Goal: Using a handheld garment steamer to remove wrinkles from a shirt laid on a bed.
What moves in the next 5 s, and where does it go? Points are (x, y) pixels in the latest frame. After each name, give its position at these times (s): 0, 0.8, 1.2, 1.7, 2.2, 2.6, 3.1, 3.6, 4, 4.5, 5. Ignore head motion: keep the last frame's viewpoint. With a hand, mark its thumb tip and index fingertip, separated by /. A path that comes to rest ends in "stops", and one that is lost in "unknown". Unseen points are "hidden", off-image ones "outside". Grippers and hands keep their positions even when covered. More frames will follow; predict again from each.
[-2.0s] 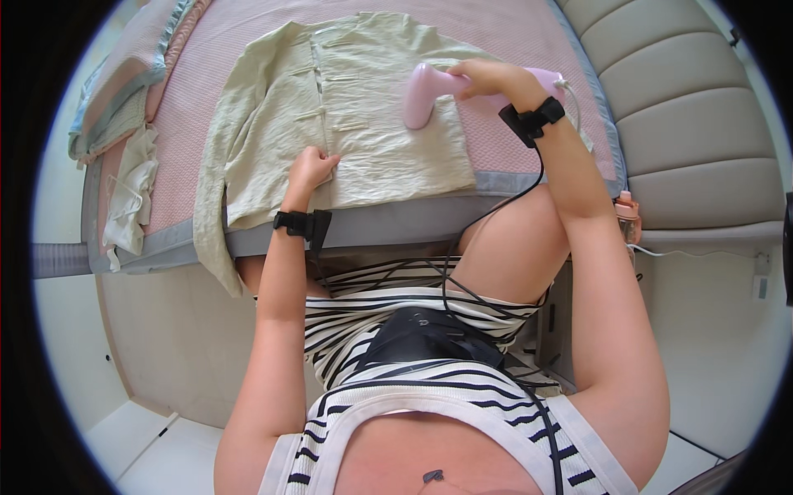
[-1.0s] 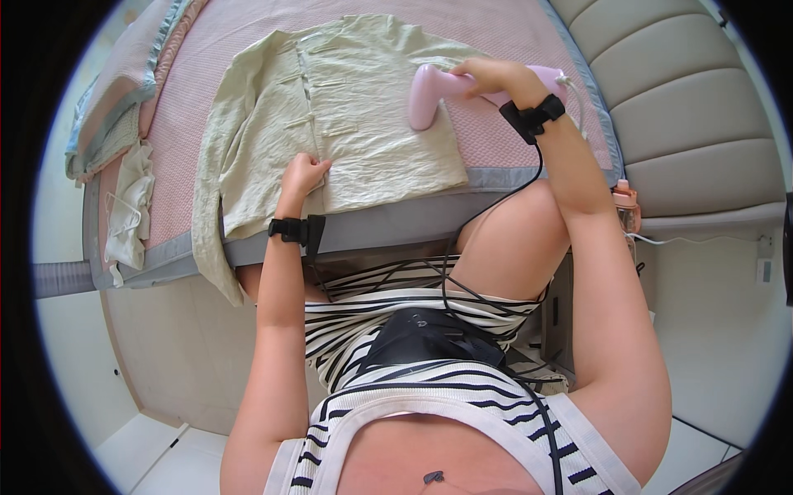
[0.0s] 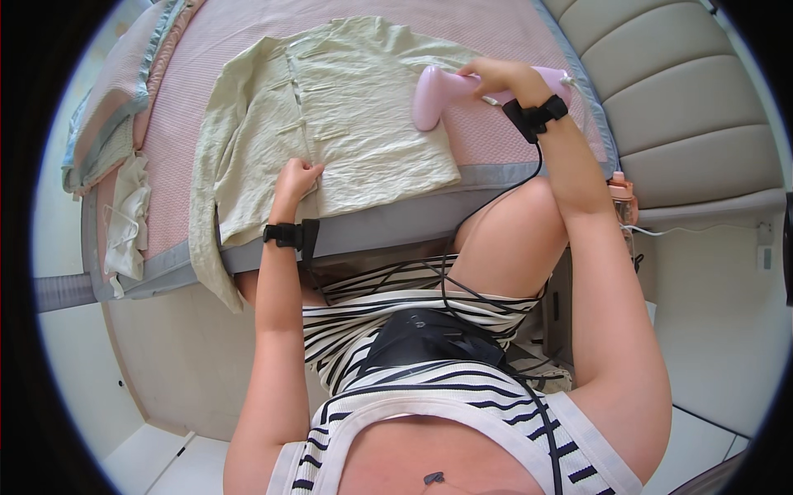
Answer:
pink handheld garment steamer: (486, 85) (501, 88) (508, 88) (494, 88) (465, 83) (451, 77) (488, 149) (451, 136) (436, 102) (496, 79) (438, 179)
left hand: (322, 168)/(308, 178) (326, 164)/(313, 176) (326, 162)/(311, 175) (335, 162)/(313, 177) (340, 167)/(316, 176) (367, 164)/(359, 152) (440, 196)/(455, 180) (445, 212)/(453, 195) (443, 212)/(465, 188) (428, 207)/(457, 184) (397, 215)/(414, 196)
right hand: (475, 99)/(460, 76) (491, 100)/(475, 76) (498, 103)/(480, 80) (486, 101)/(469, 80) (455, 96)/(435, 76) (442, 87)/(440, 64) (465, 135)/(482, 114) (426, 113)/(451, 95) (412, 78)/(434, 80) (483, 33)/(485, 44) (414, 146)/(419, 149)

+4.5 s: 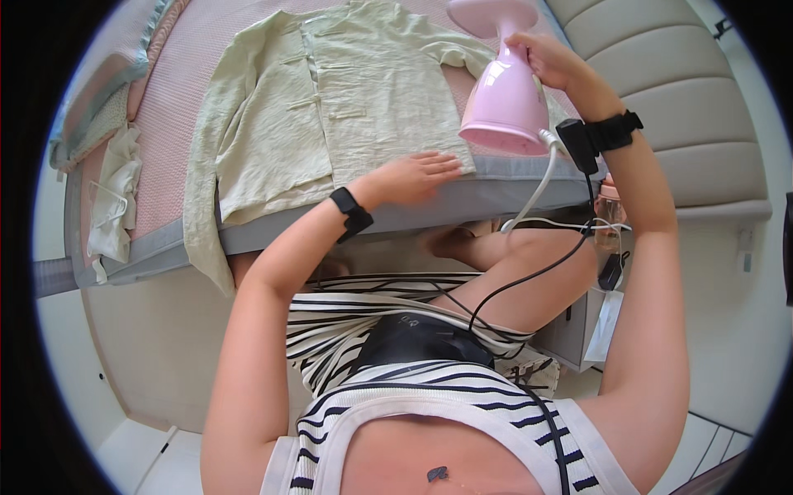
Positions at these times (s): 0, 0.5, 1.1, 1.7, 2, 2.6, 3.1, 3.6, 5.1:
pink handheld garment steamer: (508, 77) (446, 167) (416, 138) (404, 117) (410, 87) (409, 147) (389, 151) (383, 123) (407, 154)
left hand: (433, 194)/(463, 173) (399, 201)/(417, 183) (402, 222)/(407, 196) (394, 230)/(420, 188) (403, 223)/(431, 183) (385, 205)/(394, 189) (392, 199)/(401, 191) (391, 209)/(402, 186) (378, 205)/(385, 191)
right hand: (503, 33)/(500, 44) (426, 133)/(428, 137) (396, 108)/(403, 109) (385, 83)/(395, 89) (401, 56)/(408, 58) (385, 112)/(393, 112) (366, 113)/(386, 110) (363, 87)/(379, 88) (386, 124)/(390, 118)

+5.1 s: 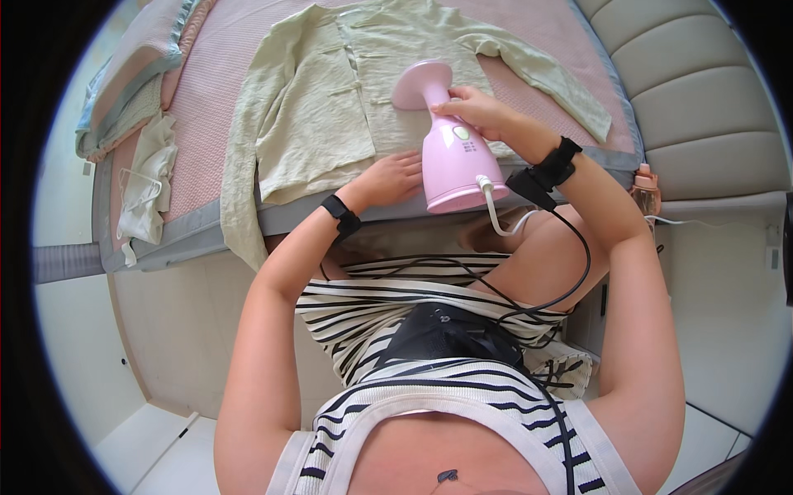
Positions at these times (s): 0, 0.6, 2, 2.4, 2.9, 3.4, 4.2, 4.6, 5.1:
pink handheld garment steamer: (450, 139) (428, 128) (413, 90) (421, 96) (434, 104) (425, 145) (406, 115) (402, 110) (454, 83)
left hand: (421, 189)/(427, 175) (416, 191)/(427, 180) (419, 190)/(441, 168) (418, 191)/(441, 168) (420, 190)/(440, 173) (422, 184)/(429, 175) (421, 188)/(430, 176) (418, 188)/(443, 168) (419, 184)/(439, 169)
right hand: (430, 108)/(432, 104) (410, 95)/(413, 97) (397, 58)/(410, 56) unknown

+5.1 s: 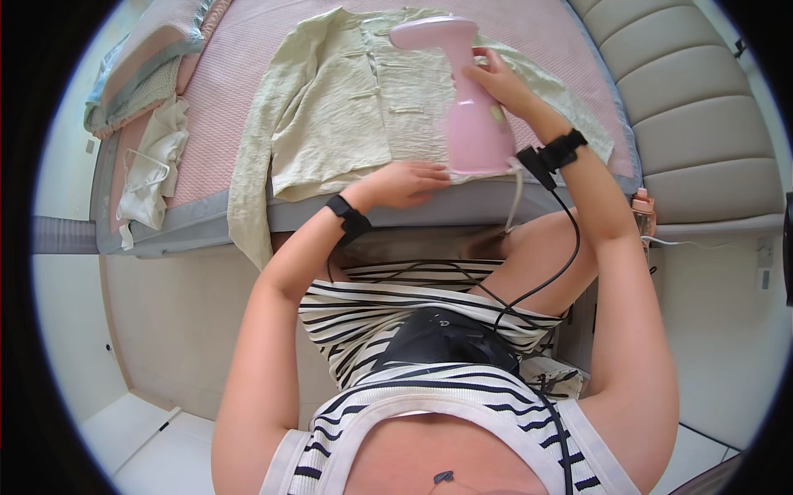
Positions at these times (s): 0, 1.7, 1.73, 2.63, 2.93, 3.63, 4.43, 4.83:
pink handheld garment steamer: (471, 99) (489, 109) (485, 109) (468, 120) (485, 105) (471, 106) (462, 108) (460, 109)
left hand: (429, 193)/(449, 180) (463, 208)/(486, 188) (463, 208)/(487, 189) (457, 211)/(485, 189) (457, 199)/(481, 185) (468, 204)/(483, 186) stops
right hand: (464, 70)/(469, 57) (468, 128)/(454, 100) (464, 128)/(451, 101) (465, 131)/(445, 98) (492, 122)/(467, 95) (475, 120)/(457, 97) (460, 123)/(445, 100) (458, 122)/(444, 100)

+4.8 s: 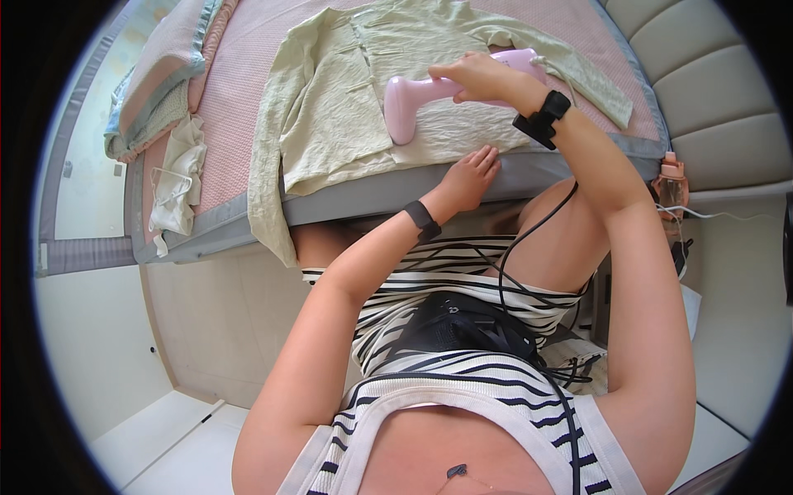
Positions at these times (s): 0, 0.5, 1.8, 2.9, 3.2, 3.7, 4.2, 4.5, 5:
pink handheld garment steamer: (456, 84) (456, 85) (485, 77) (491, 77) (491, 79) (485, 80) (489, 80) (490, 79) (499, 79)
right hand: (457, 98)/(437, 78) (456, 99)/(436, 79) (488, 91)/(467, 69) (495, 91)/(473, 70) (498, 92)/(476, 69) (493, 93)/(470, 70) (495, 94)/(472, 71) (496, 94)/(475, 71) (503, 93)/(485, 68)

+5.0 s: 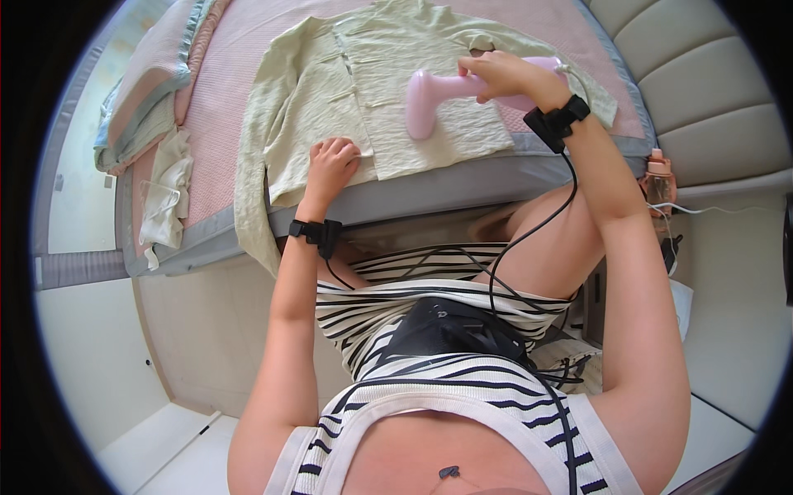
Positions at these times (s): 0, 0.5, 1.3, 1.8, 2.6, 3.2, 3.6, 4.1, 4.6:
pink handheld garment steamer: (480, 84) (474, 88) (487, 81) (490, 82) (482, 90) (496, 86) (514, 83) (509, 83) (519, 83)
left hand: (359, 160)/(355, 149) (367, 146)/(360, 148) (339, 140)/(332, 145) (375, 149)/(347, 114) (381, 159)/(353, 113) (380, 160)/(362, 119) stops
right hand: (483, 98)/(466, 74) (479, 100)/(459, 78) (490, 94)/(470, 71) (491, 98)/(472, 75) (488, 104)/(468, 81) (499, 100)/(481, 78) (515, 97)/(497, 74) (513, 98)/(492, 75) (522, 95)/(503, 73)

